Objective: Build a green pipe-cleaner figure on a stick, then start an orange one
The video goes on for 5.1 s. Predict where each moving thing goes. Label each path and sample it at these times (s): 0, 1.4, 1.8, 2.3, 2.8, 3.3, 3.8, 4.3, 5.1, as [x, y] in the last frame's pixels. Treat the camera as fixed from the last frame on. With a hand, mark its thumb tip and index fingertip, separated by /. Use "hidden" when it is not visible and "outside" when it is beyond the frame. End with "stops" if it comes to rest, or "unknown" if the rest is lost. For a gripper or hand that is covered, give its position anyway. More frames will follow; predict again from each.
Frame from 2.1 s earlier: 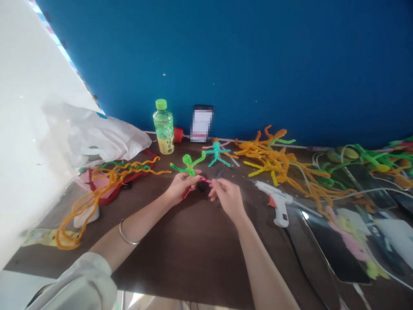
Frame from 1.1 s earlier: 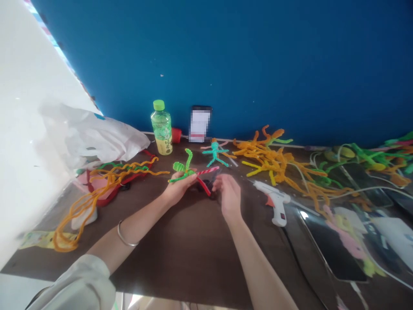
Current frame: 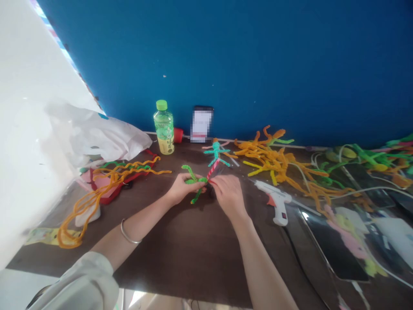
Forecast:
right hand: [214, 183]/[209, 181] [210, 185]/[209, 185] [210, 183]/[209, 185] [211, 183]/[208, 182] [213, 179]/[211, 190] [211, 181]/[210, 182] stops

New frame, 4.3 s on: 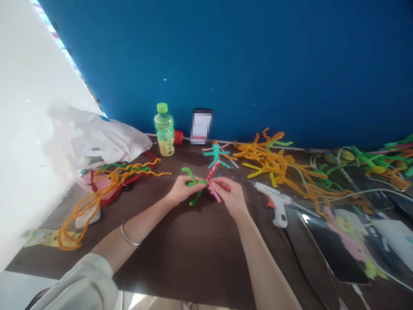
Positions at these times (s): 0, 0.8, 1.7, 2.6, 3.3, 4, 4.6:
left hand: [205, 186]/[204, 184] [203, 184]/[204, 182] [202, 181]/[203, 180] [202, 181]/[203, 183] [200, 179]/[200, 184] [203, 183]/[203, 183] [202, 181]/[203, 181]
right hand: [212, 183]/[210, 181] [212, 185]/[208, 184] [214, 185]/[210, 179] [214, 182]/[210, 180] [217, 187]/[208, 181] [215, 182]/[215, 186] [217, 178]/[222, 178]

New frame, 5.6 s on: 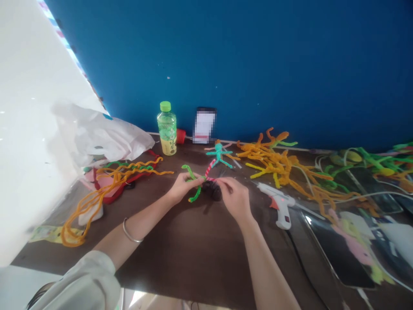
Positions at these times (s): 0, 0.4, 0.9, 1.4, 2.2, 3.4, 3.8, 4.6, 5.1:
right hand: [220, 181]/[215, 182] [222, 181]/[223, 177] [218, 183]/[215, 178] [221, 189]/[211, 180] [219, 178]/[219, 188] [222, 182]/[217, 180] [225, 179]/[223, 176] [222, 182]/[217, 176] [221, 187]/[213, 179]

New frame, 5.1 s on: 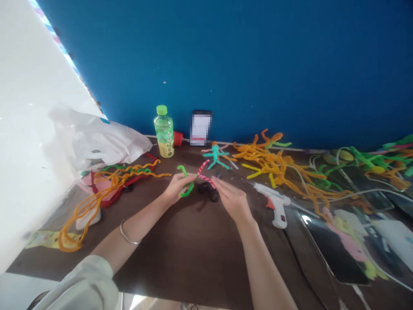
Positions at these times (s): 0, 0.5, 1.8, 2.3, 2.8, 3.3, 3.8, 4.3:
green pipe-cleaner figure with red and pink legs: [193, 178] [194, 179] [194, 179] [192, 178] [191, 177] [194, 179] [199, 184] [197, 182]
left hand: [195, 176]/[196, 178] [198, 178]/[198, 179] [198, 179]/[198, 179] [195, 176]/[195, 179] [193, 175]/[194, 180] [197, 179]/[198, 179] [204, 188]/[205, 183] [199, 181]/[195, 172]
right hand: [218, 188]/[210, 180] [219, 183]/[211, 181] [219, 181]/[219, 179] [215, 185]/[215, 183] [219, 186]/[214, 182] [221, 178]/[221, 185] [219, 183]/[224, 190] [220, 181]/[220, 171]

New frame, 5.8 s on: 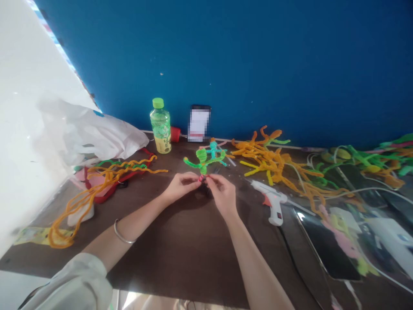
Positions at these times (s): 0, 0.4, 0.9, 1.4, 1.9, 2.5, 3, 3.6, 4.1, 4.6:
green pipe-cleaner figure with red and pink legs: [203, 168] [191, 171] [199, 180] [196, 174] [196, 176] [201, 187] [204, 173] [224, 139] [222, 147] [222, 147]
left hand: [200, 184]/[203, 180] [193, 173]/[193, 174] [197, 178]/[200, 175] [193, 174]/[194, 169] [193, 173]/[193, 170] [200, 183]/[202, 185] [197, 177]/[199, 175] stops
right hand: [208, 178]/[206, 176] [201, 184]/[197, 181] [213, 176]/[215, 176] [201, 182]/[201, 182] [202, 182]/[201, 180] [208, 181]/[208, 173] [216, 174]/[220, 171] [238, 132]/[242, 137] [235, 137]/[245, 132] [163, 166]/[159, 165]

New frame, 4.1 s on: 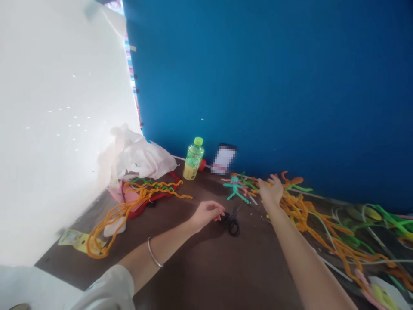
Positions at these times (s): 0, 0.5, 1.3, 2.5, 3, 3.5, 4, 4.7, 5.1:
wavy orange pipe cleaner: [163, 185] [163, 185] [163, 184] [220, 194] [216, 203] [226, 212] [238, 220] [233, 208] [231, 207]
wavy orange pipe cleaner: [170, 191] [170, 191] [172, 191] [218, 216] [224, 236] [238, 234] [261, 236] [267, 236] [266, 239]
right hand: [259, 178]/[268, 175] [199, 197]/[194, 194] [166, 185]/[161, 185] [218, 194]/[213, 200] [221, 215]/[217, 218] [245, 214]/[240, 210] [275, 215]/[273, 216] [289, 218]/[283, 219] [288, 219]/[276, 216]

